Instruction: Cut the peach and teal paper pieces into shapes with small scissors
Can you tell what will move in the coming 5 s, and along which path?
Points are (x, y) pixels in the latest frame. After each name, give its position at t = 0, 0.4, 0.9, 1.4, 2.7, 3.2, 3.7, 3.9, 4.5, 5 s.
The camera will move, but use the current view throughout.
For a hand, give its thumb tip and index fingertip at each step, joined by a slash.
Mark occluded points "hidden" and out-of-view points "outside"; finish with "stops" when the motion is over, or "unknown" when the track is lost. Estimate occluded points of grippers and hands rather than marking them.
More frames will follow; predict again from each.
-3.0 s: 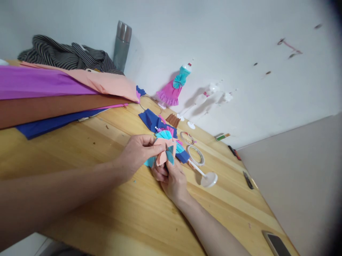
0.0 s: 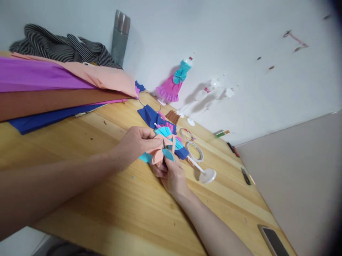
layered peach and teal paper pieces: (158, 151) (157, 151) (156, 151) (156, 153) (154, 155) (153, 157) stops
left hand: (166, 142)/(158, 151) (163, 142)/(154, 149) (164, 142)/(151, 147) (166, 146)/(156, 155) (164, 147)/(150, 153) (162, 151)/(152, 161) (161, 153)/(151, 160) (160, 152)/(150, 161) (160, 152)/(150, 160) (160, 152)/(151, 163)

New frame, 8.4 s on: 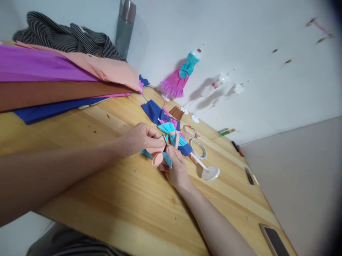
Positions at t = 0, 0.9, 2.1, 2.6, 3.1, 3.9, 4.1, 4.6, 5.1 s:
small blue-handled scissors: (166, 142) hidden (187, 140) (181, 142) (176, 144) (194, 138) (193, 138) (188, 139) (185, 141)
layered peach and teal paper pieces: (156, 153) (156, 155) (159, 149) (156, 144) (151, 153) (166, 135) (168, 133) (161, 138) (159, 139)

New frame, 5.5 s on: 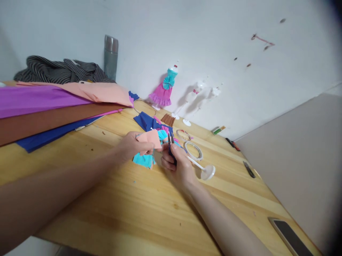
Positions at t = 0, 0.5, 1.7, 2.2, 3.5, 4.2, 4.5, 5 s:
small blue-handled scissors: (171, 147) (160, 147) (160, 153) stops
layered peach and teal paper pieces: (150, 139) (146, 132) (147, 137) stops
left hand: (153, 148)/(150, 150) (152, 139)/(152, 139) (153, 145)/(151, 148) (154, 145)/(153, 147) (151, 146)/(149, 148) (155, 146)/(152, 147) stops
right hand: (170, 143)/(162, 151) (160, 150)/(155, 158) (162, 147)/(152, 161) (161, 147)/(153, 161) (159, 148)/(159, 164) (160, 148)/(158, 164) (159, 148)/(160, 164) (158, 148)/(161, 164)

